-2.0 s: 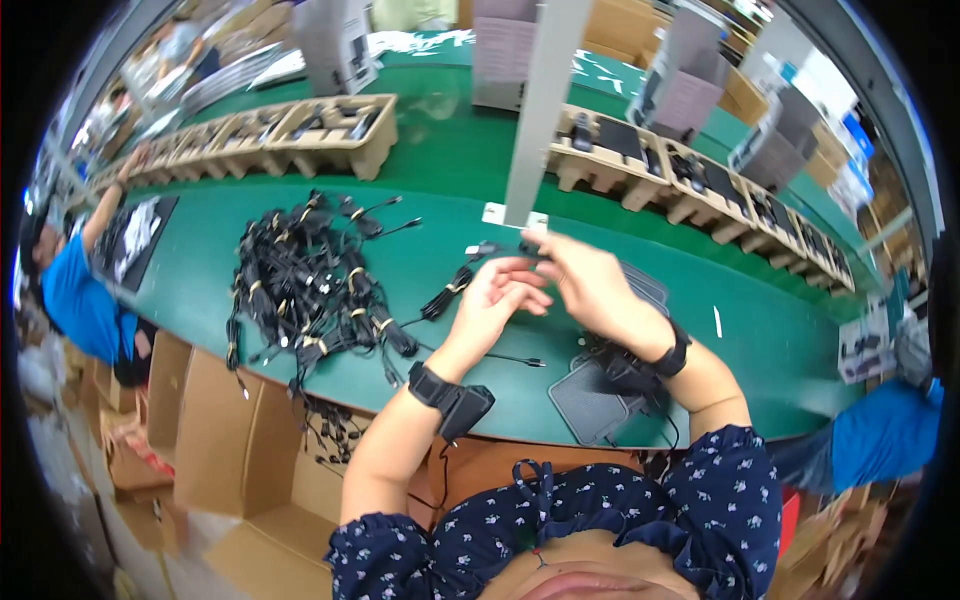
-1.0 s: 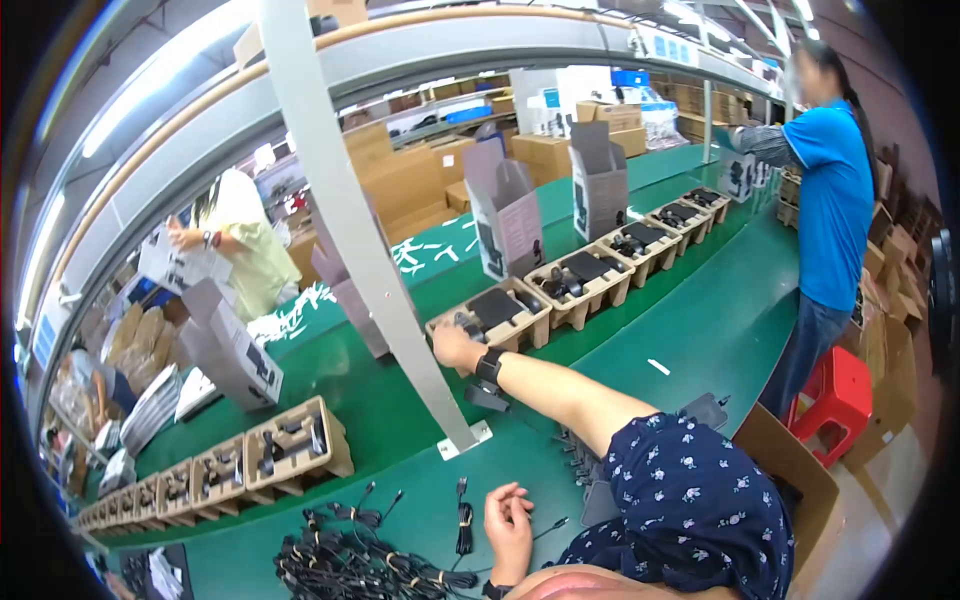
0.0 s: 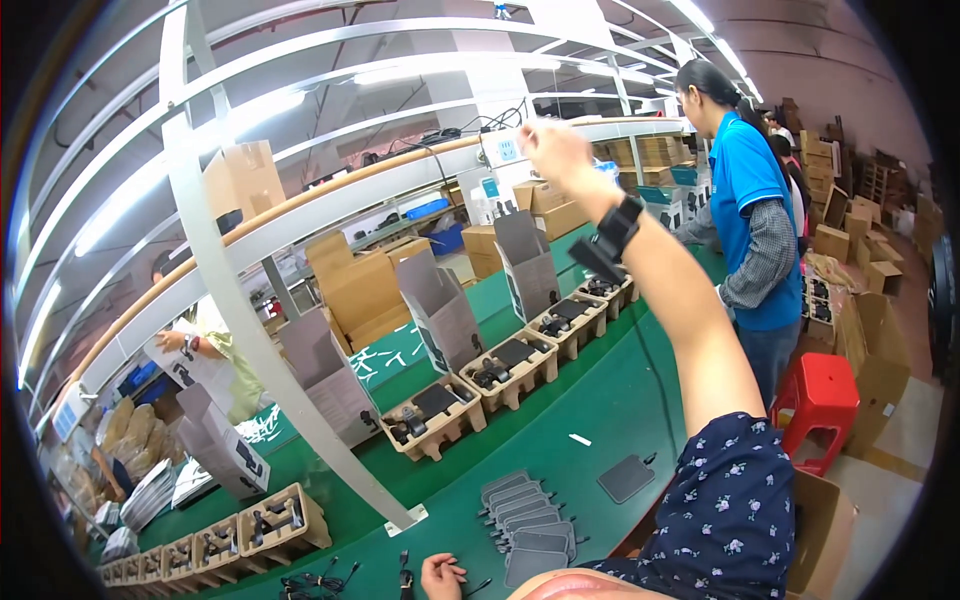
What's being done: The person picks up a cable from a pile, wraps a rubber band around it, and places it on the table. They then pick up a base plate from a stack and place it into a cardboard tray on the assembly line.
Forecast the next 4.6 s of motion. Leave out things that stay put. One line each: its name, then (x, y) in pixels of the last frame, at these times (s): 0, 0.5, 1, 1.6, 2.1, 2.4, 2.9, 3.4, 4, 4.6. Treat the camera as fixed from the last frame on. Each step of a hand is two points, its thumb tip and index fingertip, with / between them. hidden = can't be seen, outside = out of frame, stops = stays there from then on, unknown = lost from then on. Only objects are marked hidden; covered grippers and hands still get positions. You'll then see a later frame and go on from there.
coiled black USB cable with rubber band: hidden hidden (421, 140) (485, 43) (404, 386) (460, 499) (464, 523) (489, 540) (481, 532) hidden
left hand: (443, 562)/(441, 557) (440, 577)/(444, 571) (437, 585)/(442, 582) (428, 572)/(427, 567) (431, 466)/(410, 425) (463, 505)/(454, 481) (467, 529)/(460, 515) (491, 548)/(502, 538) (491, 542)/(496, 545) (503, 536)/(511, 541)
right hand: (516, 139)/(524, 140) (452, 87)/(457, 83) (435, 133)/(438, 131) (474, 41)/(483, 42) (425, 388)/(430, 400) (468, 490)/(479, 511) (473, 507)/(468, 508) (494, 538)/(486, 533) (485, 488)/(473, 482) (466, 523)/(461, 518)

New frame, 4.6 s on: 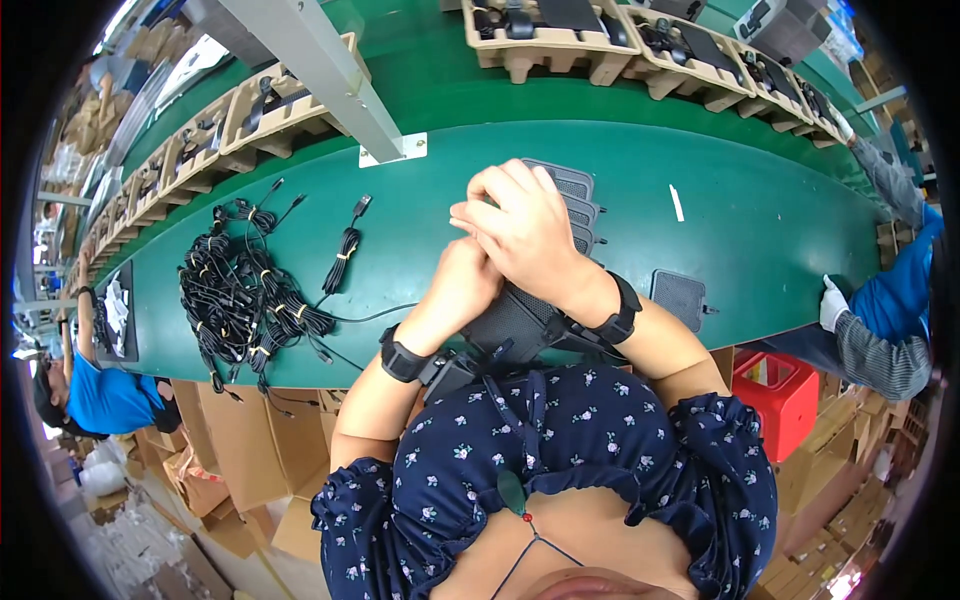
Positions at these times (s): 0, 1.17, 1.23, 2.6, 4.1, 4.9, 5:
coiled black USB cable with rubber band: hidden (463, 215) (464, 216) (478, 220) (482, 240) (494, 230) (490, 242)
left hand: (506, 255)/(509, 266) (469, 221)/(480, 208) (474, 227)/(487, 213) (463, 228)/(484, 210) (462, 227)/(496, 235) (476, 253)/(490, 233) (489, 270)/(483, 238)
right hand: (472, 222)/(470, 212) (506, 210)/(512, 205) (509, 213)/(513, 208) (501, 241)/(496, 234) (495, 241)/(486, 230) (506, 242)/(504, 227) (508, 247)/(508, 240)

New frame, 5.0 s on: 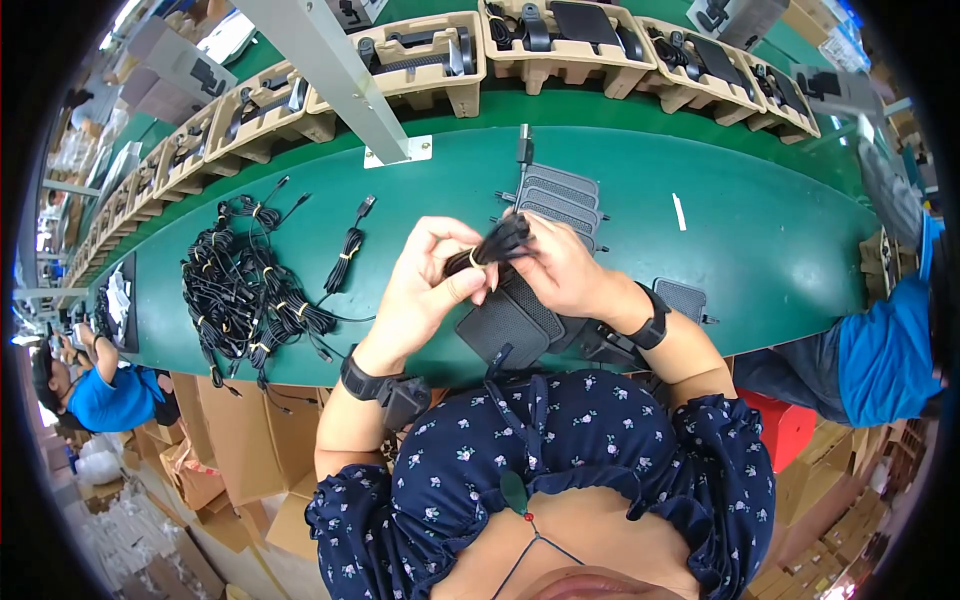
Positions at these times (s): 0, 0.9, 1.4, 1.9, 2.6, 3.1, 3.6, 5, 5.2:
coiled black USB cable with rubber band: (489, 249) (476, 267) (469, 247) (486, 233) (461, 258) (491, 189) (531, 161) (513, 218) (530, 213)
left hand: (486, 277)/(482, 245) (463, 260)/(465, 250) (489, 278)/(491, 249) (456, 248)/(464, 226) (436, 260)/(470, 237) (471, 233)/(387, 141) (467, 217)/(504, 228) (503, 235)/(553, 213) (522, 202)/(567, 200)
right hand: (507, 254)/(507, 247) (499, 274)/(505, 270) (503, 256)/(506, 251) (500, 238)/(505, 235) (494, 246)/(483, 223) (497, 216)/(491, 207) (542, 175)/(529, 174) (525, 247)/(526, 231) (533, 265)/(544, 225)

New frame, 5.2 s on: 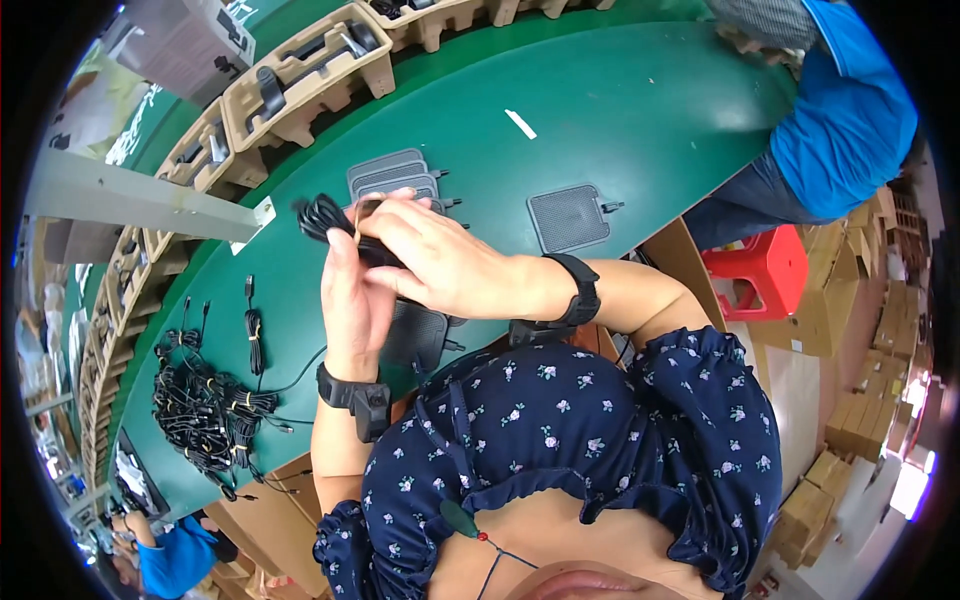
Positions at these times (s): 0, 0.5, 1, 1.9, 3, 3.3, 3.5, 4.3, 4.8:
coiled black USB cable with rubber band: (345, 231) (293, 242) (238, 304) (170, 337) (239, 50) (295, 55) (270, 43) (310, 35) (184, 175)
dark gray base plate: (569, 217) (569, 217) (524, 185) outside hidden hidden (266, 61) stops
dark gray base plate: (411, 336) (411, 336) (411, 336) (411, 336) (411, 336) (411, 336) (411, 336) (411, 336) (392, 363)
left hand: (323, 231)/(382, 192) (260, 229)/(300, 207) (284, 273)/(295, 278) (284, 289)/(282, 264) (253, 328)/(234, 309) (243, 355)/(231, 349) (251, 349)/(245, 341) (251, 341)/(245, 334) (273, 338)/(258, 340)
right hand: (378, 276)/(366, 233) (511, 238)/(491, 167) (549, 180)/(538, 157) outside (296, 15)/outside (303, 8)/outside (313, 21)/(340, 2) (341, 10)/outside (446, 368)/(373, 319)

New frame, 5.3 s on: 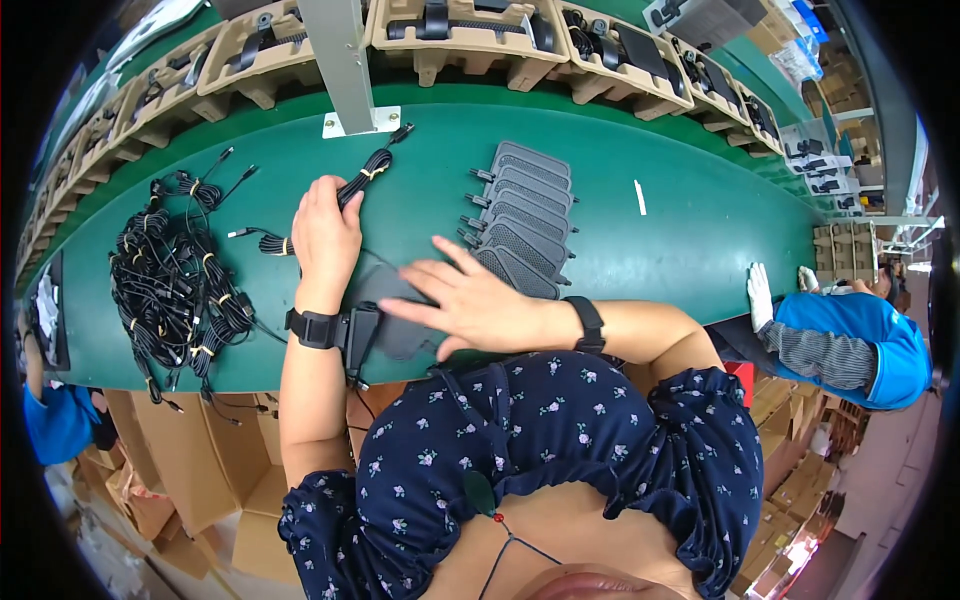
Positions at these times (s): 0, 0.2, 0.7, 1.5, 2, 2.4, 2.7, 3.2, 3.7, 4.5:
coiled black USB cable: (363, 177) (366, 180) (359, 169) (349, 174) (361, 114) (346, 160) (387, 225) outside (518, 31) (527, 20)
dark gray base plate: (396, 310) (382, 313) (542, 18) (535, 13) (580, 21) stops
coiled black USB cable: (278, 244) (274, 240) (270, 233) (270, 233) (270, 233) (270, 233) (270, 233) (270, 233) (270, 233) (313, 233)
left hand: (358, 196)/(343, 189) (364, 197)/(348, 188) (358, 197)/(344, 188) (359, 192)/(353, 180) (347, 179)/(341, 165) (368, 179)/(401, 181) (403, 207)/(423, 218) (366, 187)/(372, 170) (322, 183)/(316, 170) (302, 235)/(321, 199)
right hand: (451, 357)/(401, 293) (410, 343)/(371, 270) (576, 20)/(582, 10) (566, 17)/(579, 1) (385, 134)/(384, 109) (379, 163)/(362, 108) (428, 231)/(387, 192) (536, 1)/outside outside (531, 18)/(540, 17)

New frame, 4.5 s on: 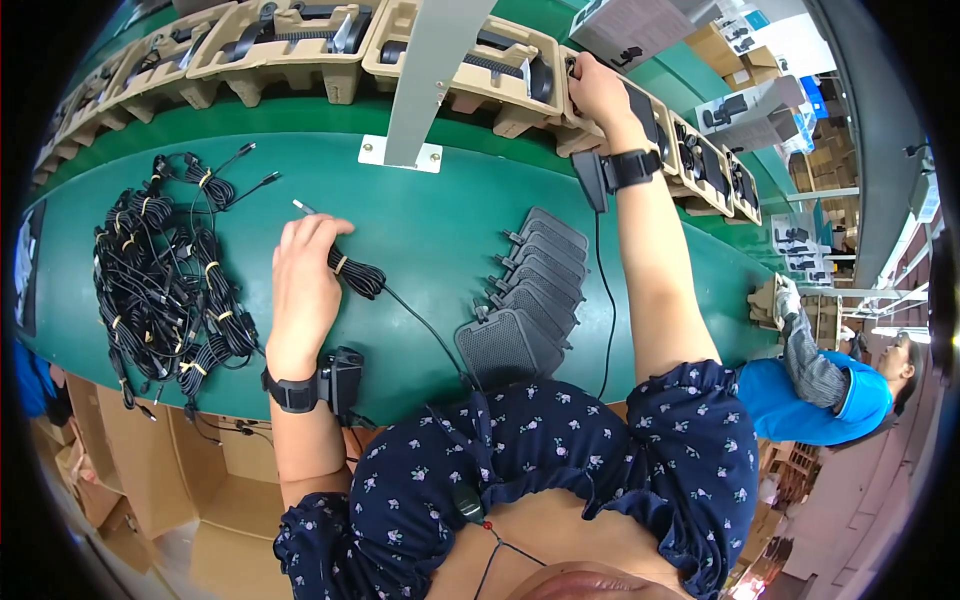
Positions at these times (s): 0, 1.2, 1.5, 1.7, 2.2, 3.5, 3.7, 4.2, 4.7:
coiled black USB cable: (573, 78) (622, 122) stops
coiled black USB cable: (354, 273) (378, 251) (384, 249) (382, 250) (383, 230) (537, 42) (538, 48) (538, 61) (539, 72)
dark gray base plate: (497, 348) (535, 215) (573, 55) (561, 57) (574, 77) stops
left hand: (317, 257)/(344, 224) (343, 245)/(347, 227) (350, 252)/(353, 234) (347, 256)/(348, 243) (370, 230)/(366, 220) (402, 243)/(394, 204) (401, 247)/(398, 210) (402, 249)/(401, 214) (401, 247)/(404, 221)
right hand: (573, 74)/(581, 74) (555, 202)/(548, 163) (604, 33)/(604, 17) (564, 39)/(563, 26) (447, 205)/(450, 177) (543, 32)/(547, 30) (533, 35)/(534, 33) (509, 37)/(532, 38) (540, 48)/(549, 42)

